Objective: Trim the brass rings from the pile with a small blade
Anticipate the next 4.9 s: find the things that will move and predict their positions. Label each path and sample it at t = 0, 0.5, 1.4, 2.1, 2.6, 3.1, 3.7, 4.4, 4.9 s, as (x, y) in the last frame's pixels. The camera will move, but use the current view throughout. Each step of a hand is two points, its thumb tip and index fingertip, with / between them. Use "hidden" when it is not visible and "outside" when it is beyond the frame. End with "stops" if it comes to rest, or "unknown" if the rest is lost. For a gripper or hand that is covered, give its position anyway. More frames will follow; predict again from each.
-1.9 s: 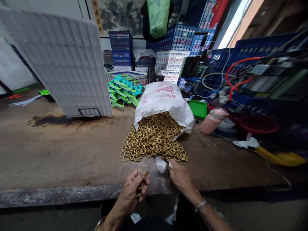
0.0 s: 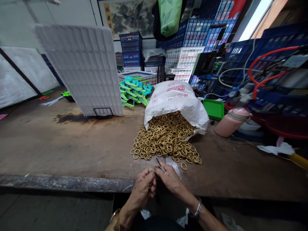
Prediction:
small blade with white handle: (162, 167) (158, 173) (183, 166) (165, 166) (163, 172) (162, 169) (158, 174) (178, 160) (176, 163)
small bunch of brass rings: hidden hidden (149, 186) (148, 177) (145, 178) hidden hidden hidden hidden
brass ring: (154, 169) (153, 171) (154, 177) hidden hidden hidden hidden hidden hidden
brass ring: (184, 166) (184, 166) (182, 169) (157, 170) (154, 171) (154, 172) (151, 173) (160, 207) hidden
left hand: (154, 171)/(154, 179) (154, 169)/(154, 174) (153, 170)/(155, 171) (156, 170)/(157, 172) (154, 171)/(155, 176) (155, 172)/(156, 180) (153, 169)/(153, 175) (162, 205)/(159, 212) unknown
right hand: (156, 168)/(157, 173) (165, 180)/(159, 178) (185, 167)/(183, 166) (157, 167)/(158, 169) (156, 171)/(157, 174) (156, 169)/(156, 173) (163, 181)/(157, 179) (179, 162)/(178, 160) (179, 164)/(176, 162)

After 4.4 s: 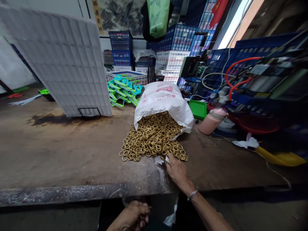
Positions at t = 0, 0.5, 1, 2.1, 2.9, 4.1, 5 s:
small blade with white handle: (167, 159) (165, 162) (166, 163) (165, 174) (156, 187) (163, 163) (159, 170)
brass ring: hidden hidden (156, 166) (157, 184) (152, 187) (147, 194) hidden
brass ring: hidden hidden hidden (167, 159) (167, 159) hidden (151, 176)
right hand: (167, 161)/(166, 159) (167, 162)/(164, 161) (158, 163)/(159, 166) (157, 176)/(157, 182) (160, 189)/(155, 189) (167, 165)/(165, 165) (152, 172)/(154, 177)

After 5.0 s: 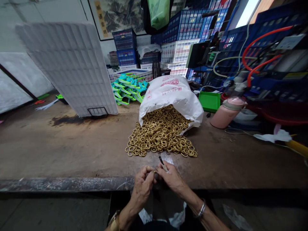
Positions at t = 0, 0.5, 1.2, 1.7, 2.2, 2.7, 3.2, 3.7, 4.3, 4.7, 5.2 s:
small blade with white handle: (164, 165) (161, 171) (157, 175) (194, 144) (164, 149) (175, 145) (176, 140) (161, 145) (165, 123) (157, 131) (168, 136)
pile of brass rings: (160, 135) (160, 135) (160, 135) (160, 135) (156, 136) (155, 139) (156, 138) (154, 143) (154, 148) stops
brass ring: hidden hidden hidden (144, 190) (142, 188) (128, 178) hidden hidden hidden hidden hidden
brass ring: (155, 171) (154, 171) (151, 174) (150, 177) (146, 181) (129, 174) hidden hidden hidden hidden hidden
left hand: (155, 171)/(156, 175) (152, 169)/(153, 176) (152, 171)/(152, 178) (148, 173)/(152, 177) (146, 172)/(147, 174) (132, 161)/(133, 165) unknown
right hand: (156, 167)/(159, 172) (163, 174)/(160, 175) (165, 177)/(159, 173) (194, 147)/(194, 147) (167, 151)/(166, 149) (178, 147)/(174, 142) (177, 143)/(175, 138) (165, 146)/(160, 141) (164, 124)/(163, 122) (157, 132)/(154, 127) (170, 140)/(164, 135)

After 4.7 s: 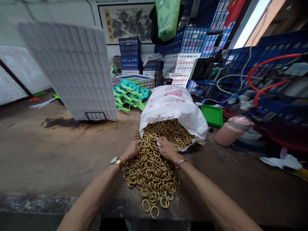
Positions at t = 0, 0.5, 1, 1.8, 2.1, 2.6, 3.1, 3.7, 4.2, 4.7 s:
small blade with white handle: (158, 144) (171, 152) (164, 226) (163, 213) (165, 217) (167, 214) (166, 217) (154, 227) (168, 205) (170, 199)
brass ring: hidden hidden hidden (154, 214) (152, 217) (153, 222) (153, 224) (147, 229) outside outside
left hand: (139, 146)/(144, 146) (124, 150)/(127, 146) unknown
right hand: (158, 145)/(155, 139) (173, 156)/(167, 150) (166, 223)/(158, 209) (162, 214)/(159, 212) (156, 208)/(157, 216) (156, 211)/(158, 221) (160, 215)/(158, 222) (162, 230)/(154, 227) (172, 209)/(169, 202) (171, 199)/(168, 200)

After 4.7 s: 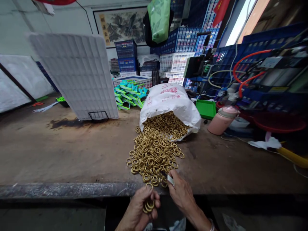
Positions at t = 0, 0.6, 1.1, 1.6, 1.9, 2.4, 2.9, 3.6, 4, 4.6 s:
small blade with white handle: (169, 178) (168, 179) (169, 183) (161, 191) (162, 192) (168, 184) (166, 180) (165, 185) (165, 185) (163, 191)
brass ring: (149, 187) (158, 186) (158, 186) (154, 187) (154, 189) (151, 195) (149, 200) hidden hidden hidden
left hand: (152, 186)/(153, 197) (158, 189)/(161, 192) (158, 187)/(157, 192) (157, 188)/(155, 193) (156, 192)/(156, 199) (151, 190)/(153, 194) (152, 189)/(152, 192) (155, 187)/(155, 193) (154, 187)/(154, 195) (150, 186)/(150, 192)
right hand: (170, 179)/(168, 179) (159, 180)/(160, 186) (161, 179)/(161, 189) (165, 193)/(159, 194) (165, 194)/(159, 194) (169, 186)/(167, 182) (170, 183)/(167, 182) (158, 182)/(159, 191) (156, 183)/(158, 189) (159, 189)/(157, 194)

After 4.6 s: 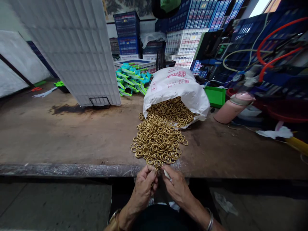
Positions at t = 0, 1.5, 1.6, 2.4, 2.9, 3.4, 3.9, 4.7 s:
small blade with white handle: (167, 174) (153, 175) (157, 171) (166, 167) (171, 165) (169, 168) (169, 170) (163, 176)
brass ring: (158, 171) (136, 180) (138, 182) hidden hidden hidden hidden hidden
brass ring: hidden (155, 168) (155, 168) (155, 175) (159, 176) (157, 172) (158, 170) (156, 172)
left hand: (155, 169)/(155, 175) (139, 167)/(138, 172) (141, 168)/(141, 170) (153, 173)/(155, 173) (159, 174)/(161, 174) (159, 173)/(158, 178) (159, 171)/(159, 178) (161, 171)/(158, 175)
right hand: (163, 173)/(161, 176) (163, 177)/(155, 173) (161, 173)/(157, 172) (157, 169)/(160, 174) (161, 171)/(161, 171) (160, 167)/(162, 175) (159, 167)/(160, 174) (167, 178)/(161, 176)

